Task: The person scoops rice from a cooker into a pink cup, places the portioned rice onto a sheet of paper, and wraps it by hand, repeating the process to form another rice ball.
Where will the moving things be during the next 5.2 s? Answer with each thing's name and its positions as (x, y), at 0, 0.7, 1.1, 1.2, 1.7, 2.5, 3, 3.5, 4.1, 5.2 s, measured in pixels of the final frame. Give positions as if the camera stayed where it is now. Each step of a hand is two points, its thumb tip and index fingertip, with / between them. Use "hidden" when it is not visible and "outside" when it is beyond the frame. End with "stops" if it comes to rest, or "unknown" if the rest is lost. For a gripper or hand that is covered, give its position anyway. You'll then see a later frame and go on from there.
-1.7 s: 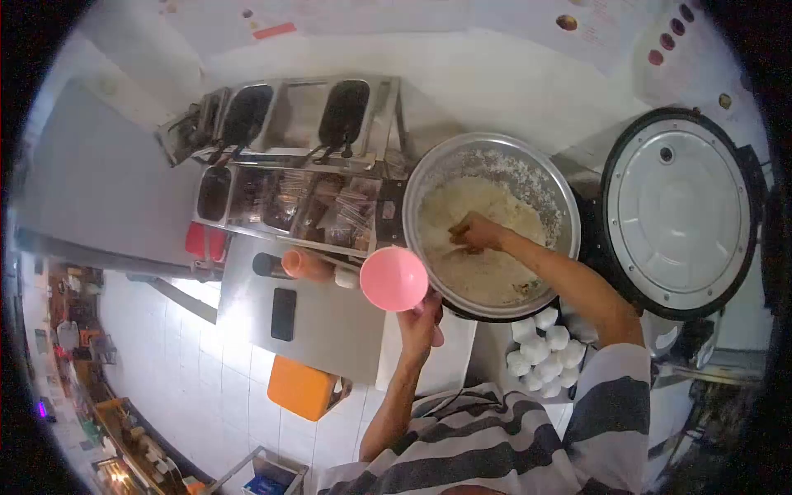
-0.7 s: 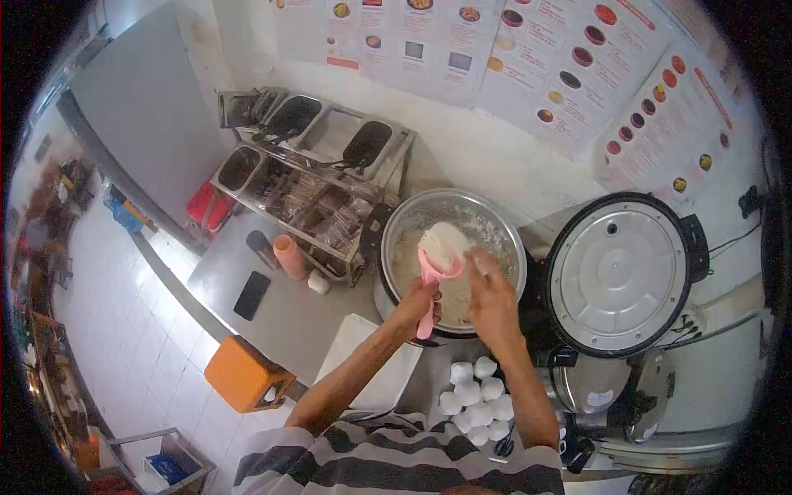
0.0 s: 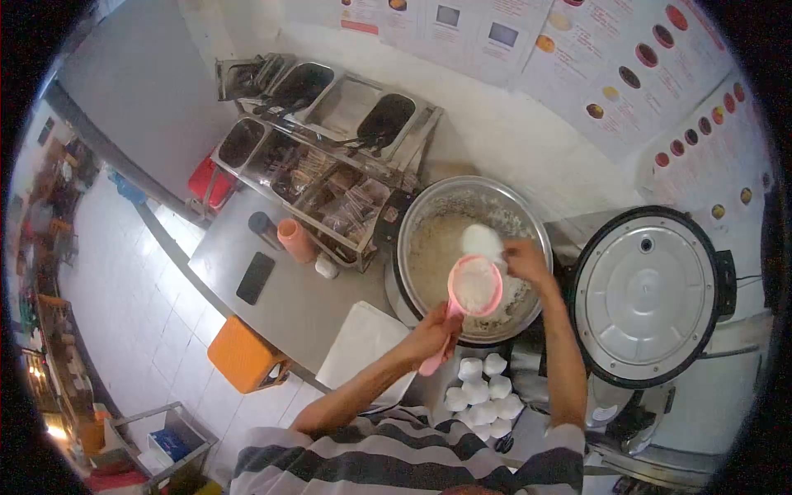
pink measuring cup: (474, 287) (385, 330) (373, 310) (368, 310) (352, 314) (449, 268) (452, 255) (452, 257) (417, 299) (450, 329)
white rice paddle: (485, 245) (429, 258) (436, 263) (427, 267) (427, 276) (473, 271) (482, 261) (480, 275) (475, 293) (455, 294)
portion of cooked rice: (475, 286) (397, 320) (388, 312) (384, 314) (373, 321) (463, 276) (465, 265) (470, 269) (440, 330) (363, 369)
left hand: (459, 319)/(461, 319) (384, 353)/(389, 351) (379, 345)/(383, 343) (374, 347)/(378, 343) (368, 354)/(368, 356) (454, 310)/(455, 311) (457, 304)/(455, 307) (460, 305)/(458, 311) (429, 364)/(429, 372) (324, 377)/(313, 363)
right hand: (504, 258)/(497, 252) (449, 260)/(442, 259) (456, 269)/(454, 269) (446, 273)/(444, 271) (450, 284)/(447, 285) (489, 327)/(495, 294) (503, 328)/(500, 292) (507, 331)/(504, 297) (491, 315)/(491, 300) (400, 363)/(430, 360)

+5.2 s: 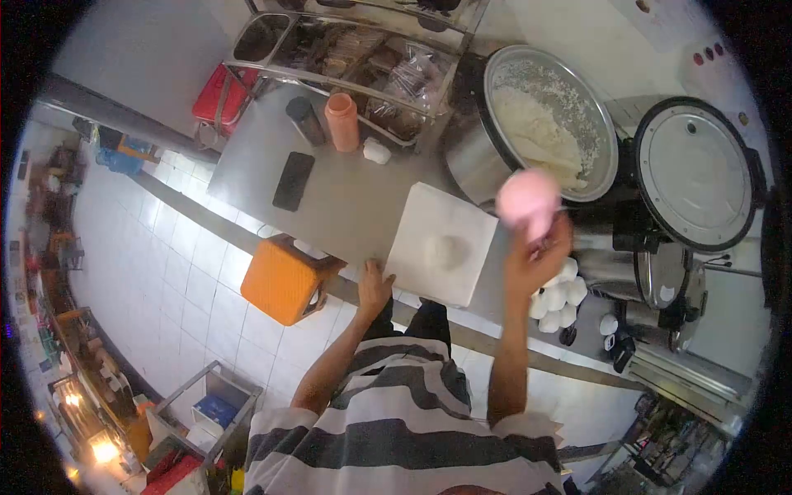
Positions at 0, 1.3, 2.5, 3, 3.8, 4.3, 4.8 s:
pink measuring cup: (528, 200) (524, 115) stops
white sheet of wrapping paper: (441, 245) (441, 248) (429, 277) (436, 272) (434, 262) (429, 274) (435, 275)
left hand: (393, 277)/(379, 262) (401, 282)/(399, 260) (396, 258)/(399, 256) (412, 282)/(417, 269) (431, 308)/(440, 279) (424, 313)/(433, 299) (424, 263)/(421, 250)
right hand: (521, 219)/(552, 211) (454, 282)/(460, 278) (469, 280)/(468, 278) (463, 277)/(466, 277) (450, 244)/(454, 241) (444, 296)/(442, 284) (460, 274)/(465, 259)

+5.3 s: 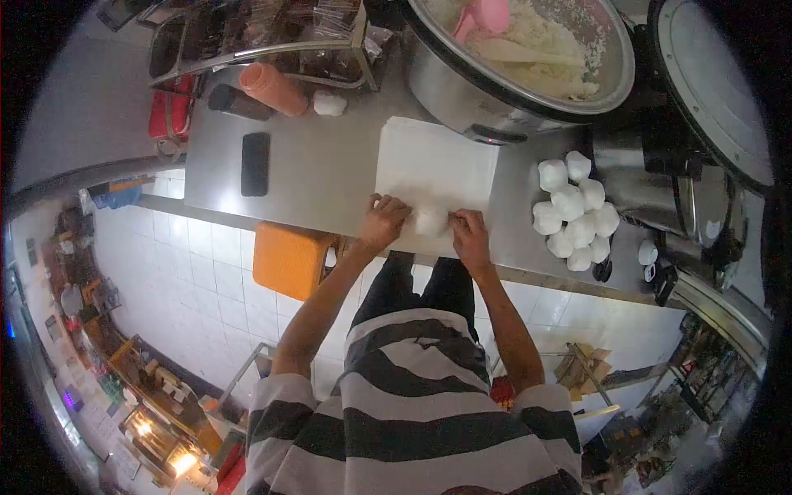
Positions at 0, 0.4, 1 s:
portion of cooked rice: (428, 220) (429, 216) (430, 204)
left hand: (402, 220)/(408, 212) (399, 226)/(409, 209) (409, 202)/(413, 194)
right hand: (457, 232)/(454, 219) (462, 230)/(454, 218) (457, 209)/(452, 198)

